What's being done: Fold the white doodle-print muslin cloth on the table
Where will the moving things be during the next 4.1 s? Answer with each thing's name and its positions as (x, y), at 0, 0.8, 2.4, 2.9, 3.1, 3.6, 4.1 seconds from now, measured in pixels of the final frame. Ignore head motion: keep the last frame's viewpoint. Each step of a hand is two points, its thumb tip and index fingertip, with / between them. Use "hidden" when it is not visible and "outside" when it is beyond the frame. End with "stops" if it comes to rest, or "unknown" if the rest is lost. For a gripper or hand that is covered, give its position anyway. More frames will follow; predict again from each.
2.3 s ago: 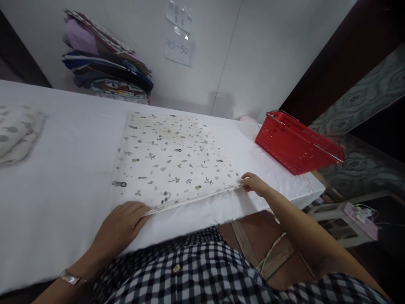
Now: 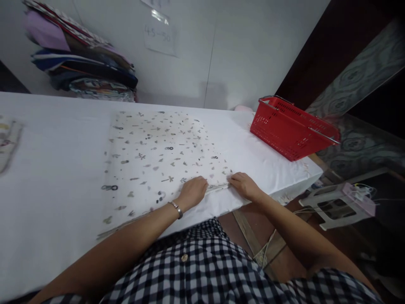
left hand: (207, 183)/(204, 189) (209, 193)/(207, 193) (132, 149)/(126, 142) stops
right hand: (231, 184)/(227, 182) (232, 185)/(226, 186) (210, 145)/(208, 148) (196, 120)/(199, 125) (192, 119)/(195, 123) (173, 135)/(166, 136) (166, 130)/(164, 127)

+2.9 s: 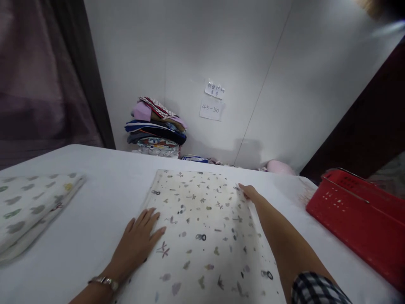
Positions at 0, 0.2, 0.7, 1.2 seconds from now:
right hand: (238, 185)/(241, 191) (234, 184)/(236, 188) (213, 211)/(206, 209) (206, 200)/(204, 194)

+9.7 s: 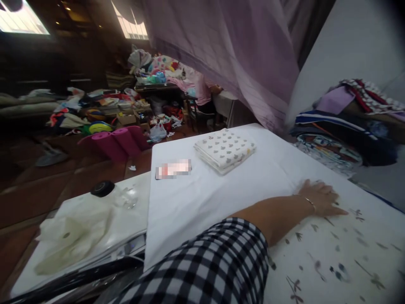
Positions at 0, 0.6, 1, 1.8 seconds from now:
white doodle-print muslin cloth: (348, 258) (362, 295) outside outside
left hand: (346, 213)/(337, 199) (350, 231)/(341, 210) (353, 263)/(345, 232) (285, 265)/(289, 239)

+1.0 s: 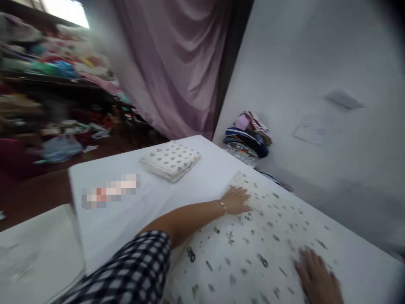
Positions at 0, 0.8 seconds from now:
white doodle-print muslin cloth: (259, 243) (250, 267)
left hand: (252, 211)/(250, 198) (224, 230)/(226, 214)
right hand: (299, 272)/(300, 247) outside

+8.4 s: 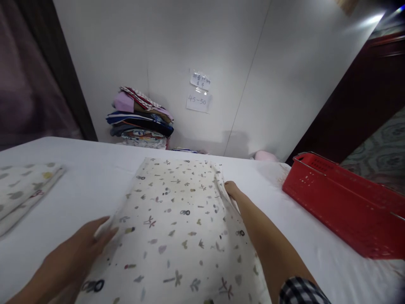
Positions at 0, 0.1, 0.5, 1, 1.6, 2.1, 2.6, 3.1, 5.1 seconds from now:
white doodle-print muslin cloth: (179, 224) (178, 223) (180, 222) (180, 222) (182, 218) (182, 216) (182, 216) (181, 216) (178, 229)
right hand: (223, 187)/(221, 189) (222, 185)/(220, 186) (231, 181)/(230, 183) unknown

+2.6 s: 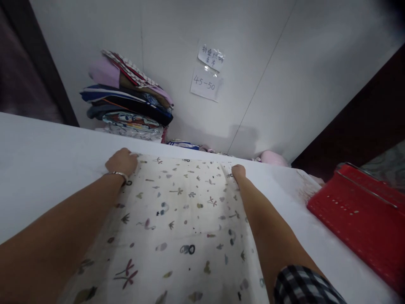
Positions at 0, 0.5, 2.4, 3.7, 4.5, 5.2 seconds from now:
white doodle-print muslin cloth: (177, 240) (177, 242) outside (177, 266) (181, 257) (180, 256)
left hand: (138, 154)/(130, 154) (136, 160)/(126, 153) outside (236, 252)/(233, 232) (215, 243)/(205, 218) (215, 243)/(205, 218)
right hand: (233, 169)/(230, 169) (237, 171)/(235, 173) outside (272, 248)/(263, 242) (246, 211)/(243, 206) (252, 209)/(246, 208)

